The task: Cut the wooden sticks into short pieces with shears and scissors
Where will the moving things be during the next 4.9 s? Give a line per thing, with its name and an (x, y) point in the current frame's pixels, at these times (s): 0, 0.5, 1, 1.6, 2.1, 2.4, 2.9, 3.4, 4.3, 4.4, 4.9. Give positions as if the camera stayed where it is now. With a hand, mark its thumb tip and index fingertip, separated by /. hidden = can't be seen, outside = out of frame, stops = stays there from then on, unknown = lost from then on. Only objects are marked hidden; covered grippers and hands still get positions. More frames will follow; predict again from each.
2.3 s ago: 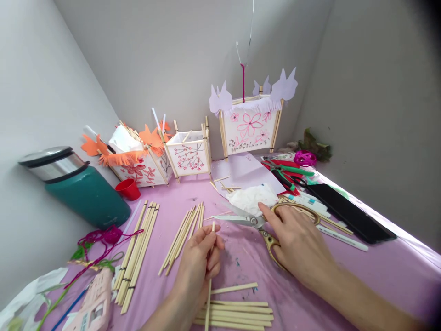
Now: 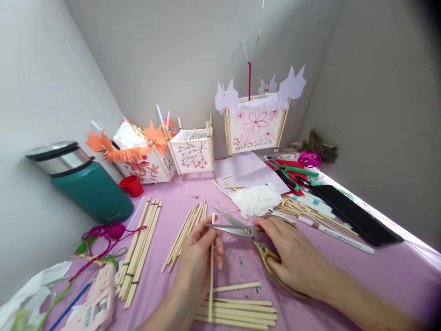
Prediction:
gold-handled scissors: (252, 233) (263, 222) (255, 232) (254, 231) (254, 233) (256, 227) (256, 222) (255, 228) (255, 230) (255, 231) (255, 234)
left hand: (222, 227)/(219, 223) (229, 233)/(230, 225) (228, 230)/(229, 228) (228, 230)/(228, 223) (229, 231)/(228, 233) (227, 230)/(227, 223) (222, 226)/(225, 227) (218, 227)/(223, 234) (221, 227)/(223, 234) (222, 227)/(222, 244) (224, 230)/(224, 243)
right hand: (273, 250)/(253, 225) (278, 238)/(263, 218) (273, 246)/(253, 217) (274, 247)/(252, 218) (273, 247)/(252, 220) (274, 243)/(255, 220) (277, 235)/(260, 213) (278, 238)/(254, 220) (274, 243)/(252, 219) (275, 244)/(253, 220) (274, 249)/(253, 222)

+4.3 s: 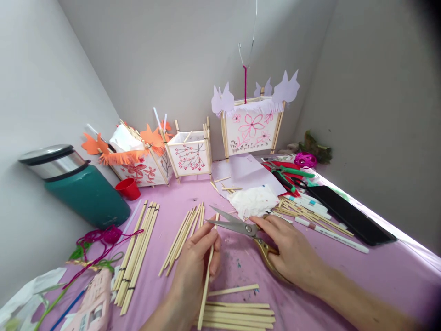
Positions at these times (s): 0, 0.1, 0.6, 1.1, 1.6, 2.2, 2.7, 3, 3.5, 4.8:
left hand: (219, 230)/(220, 236) (220, 230)/(220, 246) (221, 232)/(221, 245) (221, 232)/(221, 225) (222, 234)/(223, 226) (220, 232)/(221, 238) (221, 234)/(222, 238) (220, 233)/(222, 222) (218, 228)/(221, 235) (219, 230)/(224, 221)
right hand: (272, 244)/(250, 220) (272, 246)/(250, 222) (271, 251)/(250, 224) (270, 247)/(250, 224) (269, 246)/(251, 230) (271, 248)/(250, 223) (267, 245)/(252, 235) (266, 244)/(255, 237) (270, 246)/(251, 222) (267, 243)/(253, 230)

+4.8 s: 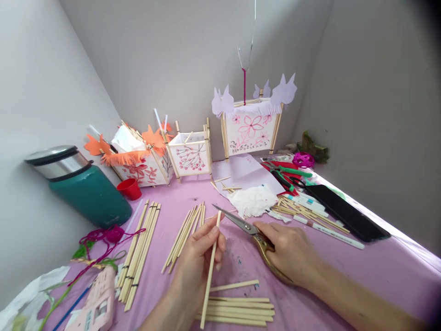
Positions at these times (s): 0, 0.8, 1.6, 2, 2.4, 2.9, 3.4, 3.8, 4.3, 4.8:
gold-handled scissors: (253, 231) (254, 232) (258, 224) (257, 223) (258, 226) (266, 212) (258, 229) (255, 229) (255, 232) (252, 234)
wooden stick: (210, 269) (209, 263) (211, 241) (192, 219) (194, 217) (221, 220) (210, 257) (212, 260) stops
left hand: (221, 227)/(225, 218) (220, 225)/(221, 228) (205, 215)/(202, 220) (188, 210)/(186, 218) (191, 212)/(187, 219) (199, 215)/(217, 220) (221, 226)/(224, 220) (223, 226)/(225, 225) (221, 229)/(222, 222) (223, 227)/(224, 221)
right hand: (267, 240)/(254, 228) (267, 240)/(253, 230) (260, 235)/(255, 223) (258, 240)/(256, 221) (256, 242)/(254, 223) (263, 227)/(260, 213) (258, 244)/(252, 221) (259, 240)/(254, 217) (267, 240)/(254, 223) (269, 243)/(251, 219)

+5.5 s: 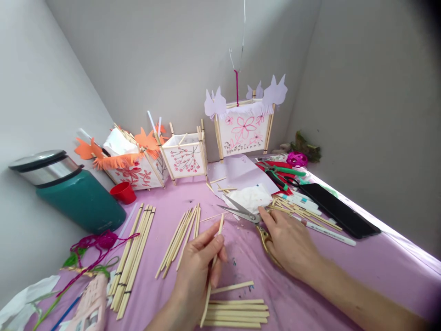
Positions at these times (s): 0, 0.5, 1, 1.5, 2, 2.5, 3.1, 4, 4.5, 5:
gold-handled scissors: (257, 220) (248, 232) (252, 224) (251, 225) (255, 220) (253, 222) (250, 229) (252, 223) stops
wooden stick: (212, 269) (208, 262) (207, 259) (206, 259) (204, 258) (205, 258) (202, 258) (204, 255) (201, 253) (205, 258)
left hand: (220, 233)/(221, 222) (217, 229)/(218, 223) (212, 228)/(210, 216) (211, 228)/(214, 218) (210, 228)/(213, 218) (212, 228)/(214, 221) (209, 233)/(211, 215) (208, 240)/(213, 217) (207, 235)/(209, 211) (213, 233)/(213, 219)
right hand: (270, 235)/(258, 210) (263, 242)/(247, 216) (270, 239)/(253, 213) (269, 237)/(251, 212) (271, 232)/(255, 209) (269, 233)/(253, 209) (271, 238)/(249, 214) (269, 232)/(251, 210) (269, 236)/(251, 212) (270, 236)/(249, 215)

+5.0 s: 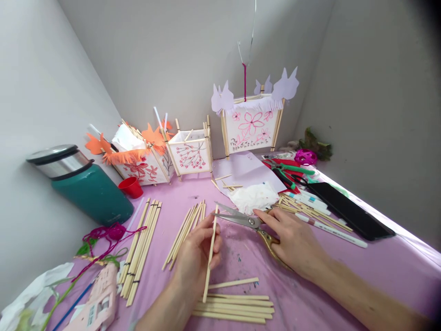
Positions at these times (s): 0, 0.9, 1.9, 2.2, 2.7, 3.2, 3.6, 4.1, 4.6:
gold-handled scissors: (256, 223) (253, 231) stops
wooden stick: (211, 254) (209, 270) stops
left hand: (218, 229)/(218, 215) (223, 227)/(222, 239) (221, 228)/(222, 228) (220, 226)/(221, 218) (221, 227)/(221, 235) (221, 227)/(222, 239) (222, 227)/(221, 234) (221, 228)/(223, 224) (221, 227)/(220, 236)
right hand: (276, 234)/(255, 213) (272, 241)/(249, 220) (269, 241)/(253, 227) (268, 237)/(253, 223) (270, 246)/(249, 219) (269, 242)/(250, 221) (269, 241)/(250, 219) (265, 238)/(252, 229) (270, 244)/(251, 222)

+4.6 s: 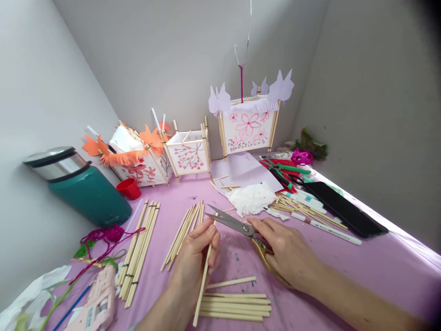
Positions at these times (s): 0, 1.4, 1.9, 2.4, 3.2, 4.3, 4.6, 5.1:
gold-handled scissors: (250, 231) (250, 232) (253, 226) (256, 221) (257, 221) (243, 238) (245, 237) (248, 236)
wooden stick: (205, 270) (206, 270) (207, 265) (204, 241) (198, 212) (197, 219) (197, 222) (198, 224)
left hand: (219, 227)/(218, 236) (222, 228)/(220, 237) (218, 224)/(220, 218) (207, 218)/(206, 206) (197, 214)/(195, 213) (201, 223)/(201, 236) stops
right hand: (267, 243)/(248, 222) (268, 245)/(248, 220) (265, 234)/(253, 224) (265, 228)/(255, 220) (264, 228)/(254, 220) (265, 251)/(243, 230) (266, 254)/(245, 234) (264, 261)/(245, 236)

